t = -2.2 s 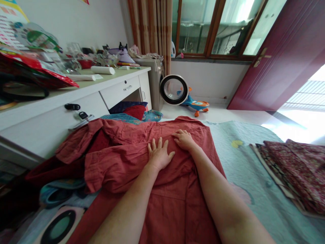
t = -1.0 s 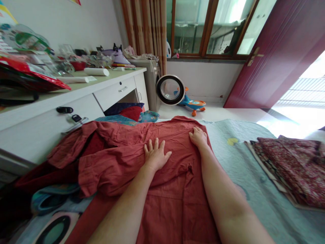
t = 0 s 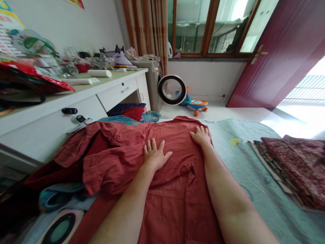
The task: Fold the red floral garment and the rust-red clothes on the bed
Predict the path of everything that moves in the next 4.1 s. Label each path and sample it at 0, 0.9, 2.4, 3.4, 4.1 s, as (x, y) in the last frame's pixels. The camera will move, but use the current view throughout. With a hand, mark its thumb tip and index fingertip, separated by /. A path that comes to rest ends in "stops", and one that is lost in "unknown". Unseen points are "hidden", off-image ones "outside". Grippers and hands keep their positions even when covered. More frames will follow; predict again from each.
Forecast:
rust-red long-sleeved shirt: (153, 180) (155, 178) (156, 181) (161, 183) (161, 179)
left hand: (171, 152)/(162, 141) (160, 148)/(160, 141) (212, 180)/(214, 181) (224, 216)/(222, 214) (204, 183)/(197, 161)
right hand: (191, 132)/(196, 127) (194, 133)/(197, 127) (207, 129)/(203, 129) (200, 134)/(199, 129) (195, 136)/(197, 131)

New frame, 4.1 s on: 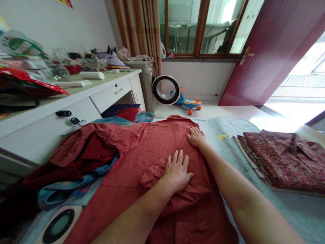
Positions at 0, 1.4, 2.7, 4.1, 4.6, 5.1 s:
rust-red long-sleeved shirt: (155, 175) (153, 204) (144, 229) (154, 200) (159, 192) (157, 192)
left hand: (193, 174)/(188, 156) (156, 210)/(154, 205) outside (157, 192)/(159, 175) (164, 179)/(166, 171) (161, 173)/(163, 173)
right hand: (187, 134)/(189, 129) (211, 217)/(202, 196) outside outside/(225, 219) (200, 183)/(199, 168) (202, 168)/(200, 169)

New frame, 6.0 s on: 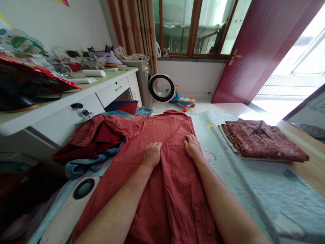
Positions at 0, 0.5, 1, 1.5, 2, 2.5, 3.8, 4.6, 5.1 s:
left hand: (159, 147)/(161, 149) (161, 147)/(163, 149) (160, 146)/(161, 149) (172, 141)/(177, 136) (182, 143)/(182, 137) (184, 145)/(183, 139) (186, 146)/(181, 136) stops
right hand: (185, 141)/(186, 136) (184, 141)/(185, 137) (184, 141)/(186, 136) (183, 142)/(186, 137) (186, 141)/(189, 135) (191, 136)/(190, 136) (180, 122)/(183, 119) (184, 119)/(184, 117) (180, 128)/(182, 123)

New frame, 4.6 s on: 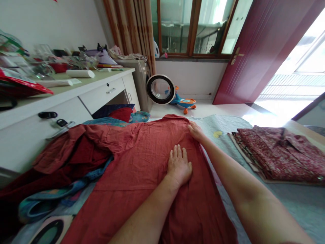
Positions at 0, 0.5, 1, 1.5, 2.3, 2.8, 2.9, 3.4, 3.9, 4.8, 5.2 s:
rust-red long-sleeved shirt: (153, 176) (153, 178) (152, 178) (153, 177) (152, 177) (152, 179) (152, 179) (154, 186) (156, 190) stops
left hand: (191, 162)/(184, 148) (191, 162)/(183, 148) (190, 162)/(181, 148) (190, 162)/(180, 148) (192, 162)/(182, 148) (191, 163)/(185, 149) (191, 163)/(186, 149) (189, 162)/(185, 149) (184, 158)/(183, 147) (176, 161)/(174, 162) (176, 160)/(173, 156)
right hand: (187, 126)/(186, 122) (182, 137)/(184, 130) (184, 143)/(182, 135) (180, 145)/(178, 137) (184, 141)/(184, 133) (190, 154)/(189, 143) (193, 160)/(191, 148) (198, 183)/(194, 165) (191, 187)/(197, 169) unknown

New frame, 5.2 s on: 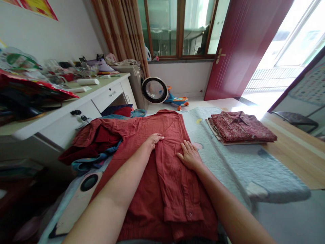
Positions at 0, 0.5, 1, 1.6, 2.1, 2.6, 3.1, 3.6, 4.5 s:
left hand: (167, 138)/(164, 136) (166, 139)/(167, 132) (169, 138)/(166, 137) (171, 139)/(170, 138) (166, 139)/(163, 141) (170, 141)/(171, 135) (178, 149)/(173, 140) unknown

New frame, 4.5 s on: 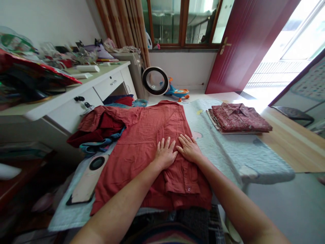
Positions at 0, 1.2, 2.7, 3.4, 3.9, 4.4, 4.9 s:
left hand: (178, 153)/(174, 141) (183, 168)/(175, 151) (183, 169)/(175, 151) (189, 170)/(189, 161) (188, 170)/(186, 164) (188, 170)/(187, 161) (188, 170)/(187, 164)
right hand: (176, 147)/(178, 138) (190, 157)/(187, 147) (193, 177)/(192, 158) (194, 164)/(190, 156) (196, 162)/(190, 155) (194, 164)/(191, 152) (185, 152)/(183, 145)

